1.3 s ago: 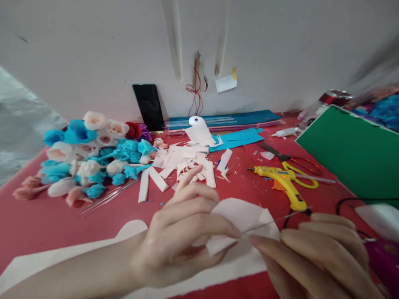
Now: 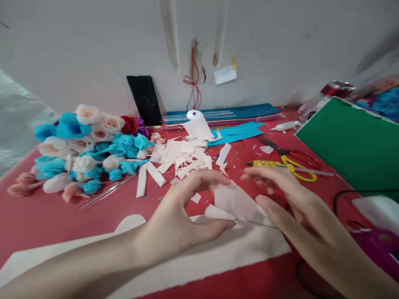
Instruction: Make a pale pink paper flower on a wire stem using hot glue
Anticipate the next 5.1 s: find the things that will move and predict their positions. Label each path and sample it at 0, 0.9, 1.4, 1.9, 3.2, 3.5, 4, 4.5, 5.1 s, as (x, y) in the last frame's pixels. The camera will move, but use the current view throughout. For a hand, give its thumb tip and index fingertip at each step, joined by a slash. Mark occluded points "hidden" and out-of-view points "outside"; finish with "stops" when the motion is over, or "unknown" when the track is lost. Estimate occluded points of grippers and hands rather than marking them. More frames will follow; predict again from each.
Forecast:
pale pink paper flower on wire stem: (232, 208) (236, 199) (236, 197) (240, 206) (245, 205) (245, 205) (244, 207) (242, 205) (244, 203)
left hand: (231, 219)/(231, 184) (232, 209)/(224, 184) (230, 201)/(225, 198) (235, 214)/(228, 214) (236, 217)/(241, 227) (238, 218)/(239, 229) (236, 218)/(238, 224) (231, 214)/(230, 223) (229, 210)/(228, 222)
right hand: (258, 198)/(246, 178) (243, 194)/(244, 196) (243, 197)/(243, 196) (239, 201)/(229, 194) (241, 196)/(246, 205) (241, 198)/(247, 206) (239, 201)/(244, 206) (237, 204)/(240, 205) (237, 199)/(242, 201)

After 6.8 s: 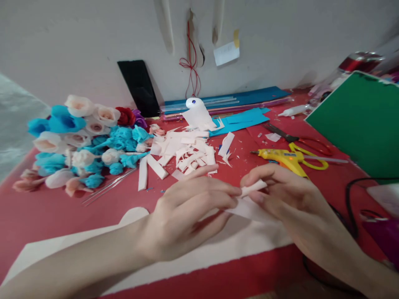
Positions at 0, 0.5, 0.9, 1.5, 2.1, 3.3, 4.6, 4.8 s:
pale pink paper flower on wire stem: (251, 194) (247, 188) (246, 184) (243, 189) (242, 190) (235, 171) (251, 165) (256, 162)
left hand: (224, 206)/(238, 209) (224, 191)/(225, 192) (226, 188)/(223, 189) (229, 189)/(225, 188) (229, 187)/(223, 188) (203, 163)/(214, 163) (224, 186)/(225, 191) (217, 173)/(223, 186)
right hand: (248, 189)/(246, 188) (258, 173)/(249, 188) (241, 198)/(237, 190) (233, 198)/(233, 195) (236, 199)/(237, 203) (233, 197)/(230, 208) (236, 193)/(231, 201) (239, 191)/(233, 195)

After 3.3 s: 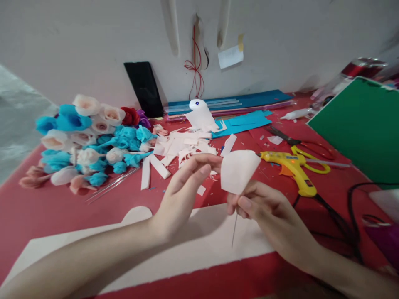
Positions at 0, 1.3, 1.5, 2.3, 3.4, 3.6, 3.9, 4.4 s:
pale pink paper flower on wire stem: (238, 173) (255, 167) (260, 164) (237, 157) (252, 155) (255, 155) (261, 152) (256, 155)
left hand: (208, 164)/(219, 164) (228, 186)/(229, 192) (221, 174)/(227, 187) (238, 196)/(240, 199) (223, 191)/(231, 196) (224, 183)/(225, 186) (219, 170)/(218, 170) (219, 191)/(201, 218)
right hand: (237, 198)/(233, 209) (239, 194)/(235, 202) (243, 192)/(236, 196) (233, 205)/(230, 185) (236, 198)/(236, 220) (236, 196)/(232, 216) (238, 194)/(235, 210) (237, 196)/(232, 201)

